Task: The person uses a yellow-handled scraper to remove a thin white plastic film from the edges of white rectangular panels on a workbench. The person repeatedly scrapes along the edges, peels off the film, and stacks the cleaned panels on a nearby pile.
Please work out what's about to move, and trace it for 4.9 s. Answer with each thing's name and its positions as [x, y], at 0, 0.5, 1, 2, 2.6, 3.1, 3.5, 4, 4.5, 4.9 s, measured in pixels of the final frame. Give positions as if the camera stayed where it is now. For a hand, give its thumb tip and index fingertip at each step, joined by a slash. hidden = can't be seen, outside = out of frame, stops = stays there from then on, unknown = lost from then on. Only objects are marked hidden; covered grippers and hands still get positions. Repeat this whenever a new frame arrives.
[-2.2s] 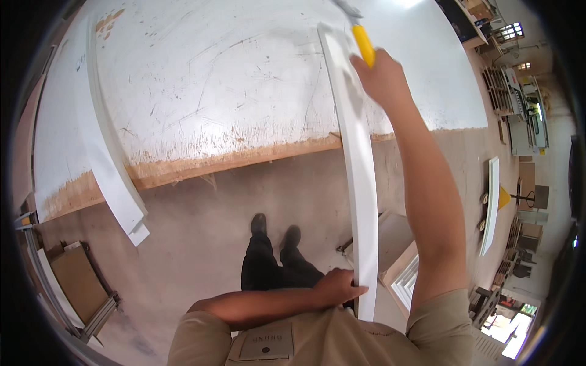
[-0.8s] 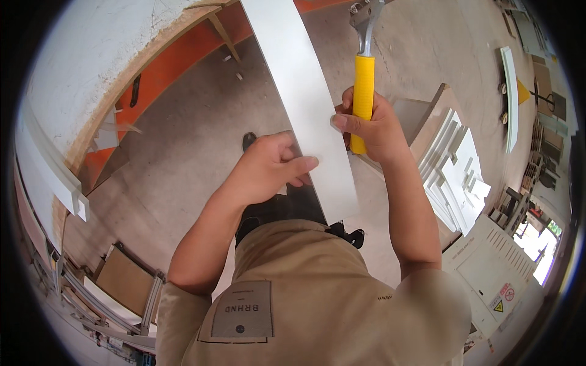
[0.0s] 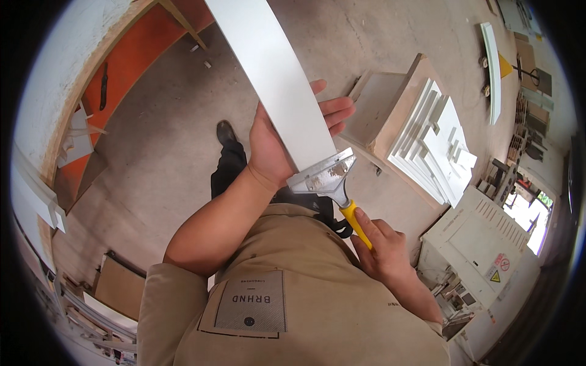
yellow-handled scraper: [344, 203] [333, 176] [280, 80] outside hidden hidden outside hidden hidden hidden
long white panel: [264, 55] [262, 52] [239, 8] [250, 27] [268, 14] [267, 3] [256, 40] outside outside outside
thin white plastic film strip: hidden hidden hidden hidden hidden hidden hidden [160, 194] [145, 166] [142, 296]
left hand: [273, 89]/[324, 80] [268, 89]/[327, 80] [270, 102]/[324, 99] [290, 146]/[324, 164] [314, 185]/[332, 193] [280, 191]/[312, 201] [302, 178]/[299, 161] [173, 233]/[202, 230] [164, 220]/[135, 200] [176, 304]/[122, 276]
right hand: [354, 241]/[356, 210] [353, 224]/[351, 180] [324, 137]/[298, 76] [244, 17]/outside unknown

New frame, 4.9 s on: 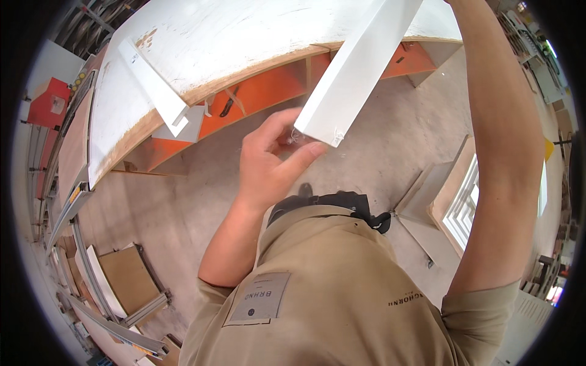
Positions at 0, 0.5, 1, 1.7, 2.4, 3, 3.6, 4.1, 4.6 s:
yellow-handled scraper: hidden hidden [495, 13] outside [435, 71] [470, 44] [468, 16] outside outside
long white panel: [368, 53] [478, 91] [475, 103] [389, 28] [376, 55] [394, 53] [382, 53] [404, 20] [402, 9]
thin white plastic film strip: [295, 136] [314, 161] hidden hidden hidden hidden hidden hidden hidden
left hand: [322, 146]/[308, 108] [297, 167]/[303, 171] [350, 178]/[358, 155] [296, 148]/[299, 130] [239, 189]/[248, 185] [242, 170]/[260, 174] [311, 97]/[323, 79] [385, 28]/[369, 19] [390, 22]/[374, 9]
right hand: outside outside outside outside [382, 69]/[404, 79] [424, 34]/[437, 44] [444, 7]/[441, 8] outside outside

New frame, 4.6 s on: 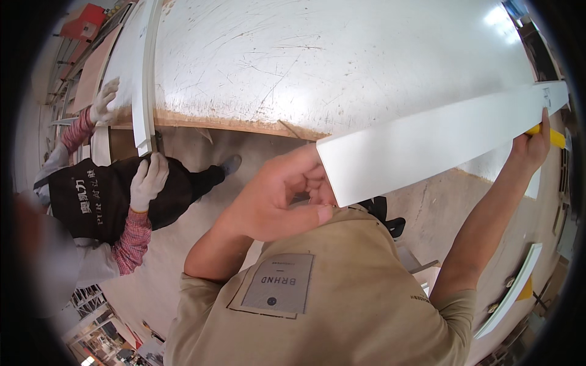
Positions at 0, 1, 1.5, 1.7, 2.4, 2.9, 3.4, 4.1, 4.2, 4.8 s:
yellow-handled scraper: [556, 138] [549, 163] [563, 196] [563, 166] [466, 152] [433, 174] [389, 198] [514, 139] [556, 123] [547, 79]
long white panel: [444, 139] [459, 135] [499, 170] [501, 115] [424, 67] [402, 73] [351, 113] [425, 78] [425, 95] [342, 178]
left hand: [328, 215]/[352, 153] [341, 170]/[329, 117] [327, 219]/[344, 181] [276, 217]/[291, 205] [258, 207]/[257, 202] [264, 196]/[261, 191] [268, 200]/[263, 191] [273, 201]/[271, 195] [272, 198]/[273, 190] [285, 229]/[284, 268]
right hand: [543, 110]/[539, 105] [555, 144]/[549, 134] [564, 180]/[559, 148] [545, 134]/[541, 130] [409, 148]/[424, 159] [387, 164]/[401, 174] [346, 197]/[368, 199] [461, 110]/[466, 124] [514, 82]/[518, 98] [524, 34]/[511, 21]

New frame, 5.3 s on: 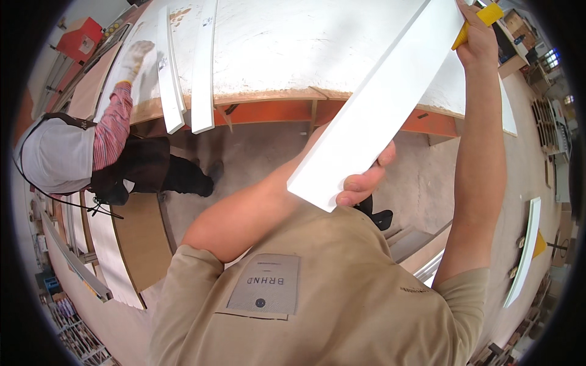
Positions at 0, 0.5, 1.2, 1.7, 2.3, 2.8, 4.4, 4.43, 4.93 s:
yellow-handled scraper: [487, 16] [518, 97] [496, 248] [456, 309] [431, 342] [431, 334] [346, 162] [346, 160] [379, 155]
long white panel: [385, 96] [427, 106] [473, 203] [462, 280] [428, 316] [430, 311] hidden hidden hidden
long white panel: [203, 59] [203, 59] [203, 59] hidden hidden hidden [208, 51] [207, 49] [294, 55]
left hand: [356, 113]/[385, 158] [286, 146]/[341, 166] [311, 246]/[327, 240] [369, 254]/[367, 244] [421, 292]/[417, 280] [426, 287]/[435, 276] [222, 114]/[196, 115] [223, 114]/[197, 115] [315, 123]/[310, 123]
right hand: outside/[466, 9] [486, 78]/[494, 84] [477, 235]/[483, 237] [454, 298]/[450, 300] [430, 333]/[427, 334] [426, 334]/[425, 336] [353, 171]/[353, 164] [352, 169]/[352, 162] [380, 165]/[385, 159]

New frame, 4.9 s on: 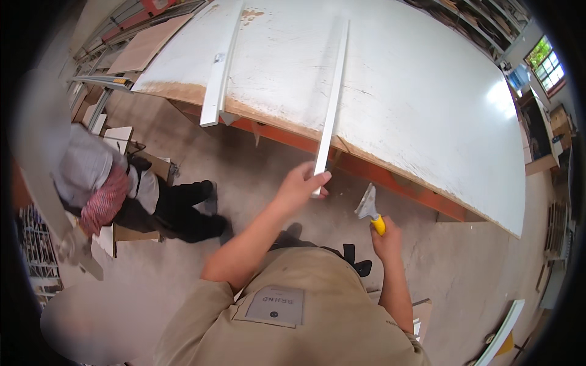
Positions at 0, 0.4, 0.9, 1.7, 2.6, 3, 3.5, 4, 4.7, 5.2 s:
yellow-handled scraper: [375, 217] [423, 239] [415, 238] [406, 204] [415, 138] [416, 127] [414, 93] [437, 144] [496, 174] [525, 201]
long white panel: [333, 101] [398, 142] [402, 151] [401, 159] [403, 183] [408, 191] [410, 197] [415, 191] [447, 183] [477, 159]
left hand: [325, 172]/[323, 169] [372, 214]/[372, 219] [387, 207]/[390, 203] [399, 208]/[399, 210] [399, 220]/[395, 229] [399, 248]/[393, 256] [392, 268]/[388, 274] [413, 218]/[410, 219] [434, 159]/[426, 158] [445, 124]/[500, 109]
right hand: [373, 226]/[379, 223] [409, 254]/[419, 246] [407, 267]/[424, 242] [406, 239]/[411, 210] [427, 162]/[423, 143] [431, 149]/[424, 132] [423, 108]/[422, 95] [427, 169]/[436, 166] [462, 183]/[472, 186] [509, 222]/[516, 208]

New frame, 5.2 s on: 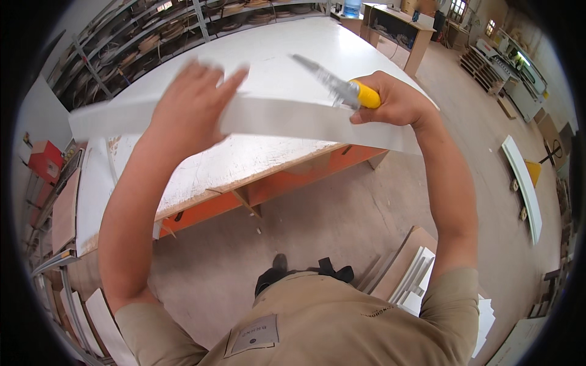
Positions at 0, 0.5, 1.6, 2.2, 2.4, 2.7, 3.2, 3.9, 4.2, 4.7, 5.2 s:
yellow-handled scraper: [353, 92] [467, 10] [311, 193] [271, 138] [259, 123] [255, 112] [264, 111] [279, 114] [278, 115] [276, 111] [266, 113]
long white panel: [275, 117] [271, 79] [307, 192] [302, 185] [297, 183] [293, 183] stops
left hand: [221, 127]/[240, 75] [312, 77]/[266, 64] [316, 201]/[311, 205] [319, 219]/[315, 224] [317, 224]/[311, 229] [309, 226]/[303, 232] [305, 236]/[299, 242] stops
right hand: [355, 122]/[351, 106] outside/[427, 0] [334, 215]/[321, 195] [288, 145]/[277, 136] [274, 128]/[268, 123] [271, 116]/[263, 110] [284, 112]/[271, 107] [297, 116]/[286, 108] [296, 112]/[285, 108] [294, 110]/[282, 106] [284, 109]/[271, 107]

